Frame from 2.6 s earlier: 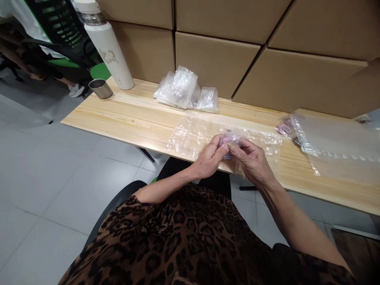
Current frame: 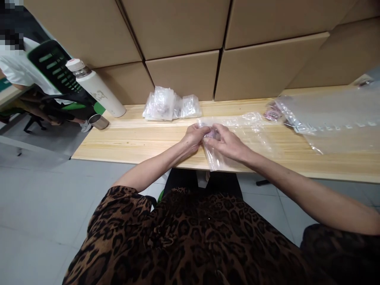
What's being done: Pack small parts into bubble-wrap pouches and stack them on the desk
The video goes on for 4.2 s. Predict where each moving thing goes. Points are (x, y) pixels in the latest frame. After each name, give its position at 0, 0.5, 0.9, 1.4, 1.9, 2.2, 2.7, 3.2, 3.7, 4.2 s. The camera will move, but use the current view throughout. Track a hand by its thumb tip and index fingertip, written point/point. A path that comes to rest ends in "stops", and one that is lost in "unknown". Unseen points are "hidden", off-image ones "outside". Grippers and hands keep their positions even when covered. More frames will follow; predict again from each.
clear bubble-wrap pouch: (229, 141) (228, 139) (233, 148) (226, 141) (230, 140) (227, 140) (211, 105) (218, 141) (183, 100) (180, 108)
small packets of pink parts: (212, 134) (221, 128) (223, 131) (221, 136) hidden hidden hidden hidden hidden hidden
left hand: (212, 126)/(210, 127) (216, 123)/(213, 128) (222, 128)/(222, 126) (219, 120)/(215, 122) (226, 122)/(227, 122) (226, 123)/(225, 122) (208, 119)/(202, 105) (213, 149)/(211, 137) (183, 98)/(173, 93) (181, 100)/(179, 98)
right hand: (204, 139)/(206, 129) (217, 130)/(219, 123) (220, 137)/(221, 132) (216, 151)/(220, 126) (226, 139)/(225, 127) (223, 143)/(224, 135) (235, 136)/(215, 155) (208, 148)/(213, 145) (182, 105)/(189, 102) (186, 104)/(183, 100)

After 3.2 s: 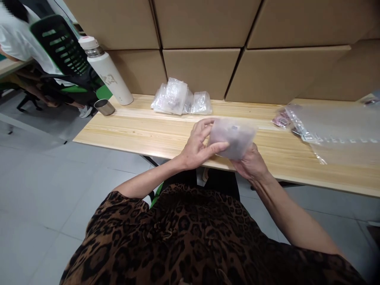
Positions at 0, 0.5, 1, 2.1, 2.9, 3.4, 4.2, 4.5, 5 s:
clear bubble-wrap pouch: (232, 139) (197, 95) (190, 103) (192, 96) (197, 94) stops
clear bubble-wrap pouch with printed marks: (337, 125) (337, 125) (337, 125) (337, 125) (356, 122) (360, 128) (226, 141) (222, 135) (222, 135)
left hand: (228, 146)/(227, 134) (197, 93)/(187, 87) (192, 95)/(190, 93) (192, 89)/(187, 90) (234, 122)/(232, 113) (241, 133)/(240, 128) (183, 137)/(181, 121) (196, 131)/(191, 103) (248, 128)/(246, 129)
right hand: (222, 145)/(225, 143) (198, 99)/(203, 98) (197, 101)/(193, 96) (292, 134)/(303, 122) (305, 141)/(306, 139) (350, 127)/(350, 137) (262, 119)/(262, 112) (275, 121)/(269, 121) (252, 125)/(248, 124)

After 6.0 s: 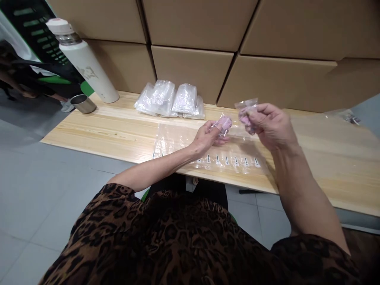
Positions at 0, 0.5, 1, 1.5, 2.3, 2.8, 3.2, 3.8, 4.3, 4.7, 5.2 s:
clear bubble-wrap pouch with printed marks: (208, 148) (208, 148) (208, 148) (208, 148) (208, 148) (208, 148) (208, 148) (198, 157) (209, 157) (218, 156) (225, 151)
small packet of pink parts: (223, 125) (225, 127) (231, 121) (231, 128) (233, 127) (230, 127) (226, 133) (214, 141) (205, 139) (206, 142) (211, 139)
small packet of pink and dark parts: (248, 116) (230, 125) (233, 121) (233, 127) (235, 125) (231, 125) (227, 131) (215, 142) (206, 139) (206, 142) hidden
left hand: (225, 123)/(223, 125) (227, 123)/(223, 126) (230, 125)/(226, 125) (232, 126)/(230, 123) (232, 125)/(230, 126) (229, 124)/(226, 126) (184, 112)/(187, 114) (170, 141)/(163, 144) (173, 145)/(169, 135) (197, 130)/(195, 132) (200, 130)/(192, 120)
right hand: (247, 113)/(251, 113) (229, 124)/(235, 132) (230, 127)/(231, 123) (229, 131)/(229, 128) (227, 132)/(232, 129) (228, 128)/(230, 129) (226, 124)/(229, 131) (207, 132)/(221, 140) (195, 128)/(208, 135) (192, 130)/(205, 136) (199, 127)/(206, 132)

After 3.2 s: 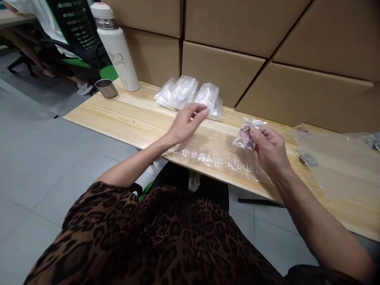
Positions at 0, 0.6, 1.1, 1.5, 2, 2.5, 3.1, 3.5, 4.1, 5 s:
clear bubble-wrap pouch with printed marks: (215, 149) (223, 154) (230, 155) (238, 155) (238, 152) (238, 152) (244, 155) (247, 146) (235, 146) (227, 138)
small packet of pink parts: (246, 136) (230, 144) (221, 139) (220, 143) (227, 140) (229, 140) (223, 143) (235, 134) (228, 140) (217, 135)
small packet of pink and dark parts: (248, 135) (231, 144) (222, 140) (221, 143) hidden hidden hidden hidden hidden hidden
left hand: (209, 109)/(209, 112) (187, 137)/(180, 138) (189, 140)/(186, 130) (217, 129)/(215, 131) (218, 130)/(210, 119) (223, 125)/(223, 131) (225, 125)/(221, 130) (229, 128)/(227, 129) (229, 130)/(228, 125) (204, 125)/(208, 119)
right hand: (248, 127)/(248, 135) (224, 133)/(237, 143) (213, 128)/(224, 137) (208, 129)/(221, 137) (219, 126)/(224, 133) (228, 122)/(227, 130) (214, 156)/(220, 128) (226, 150)/(234, 126) (248, 165)/(248, 158) (253, 155)/(251, 156)

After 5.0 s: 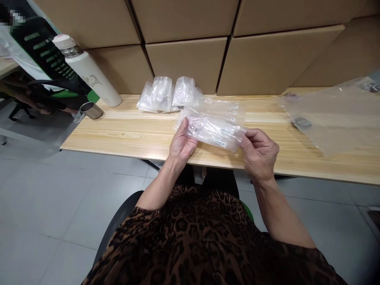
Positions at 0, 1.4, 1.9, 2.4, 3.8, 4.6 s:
clear bubble-wrap pouch with printed marks: (213, 125) (210, 127) (210, 133) (210, 138) (230, 169) (210, 143)
left hand: (186, 119)/(188, 112) (190, 125)/(188, 116) (198, 131)/(199, 124) (203, 143)/(208, 126) (221, 184)/(233, 185) (209, 138)/(199, 127)
right hand: (234, 134)/(236, 136) (240, 136)/(243, 140) (207, 148)/(197, 129) (216, 149)/(214, 140) (220, 153)/(222, 154) (205, 159)/(210, 157)

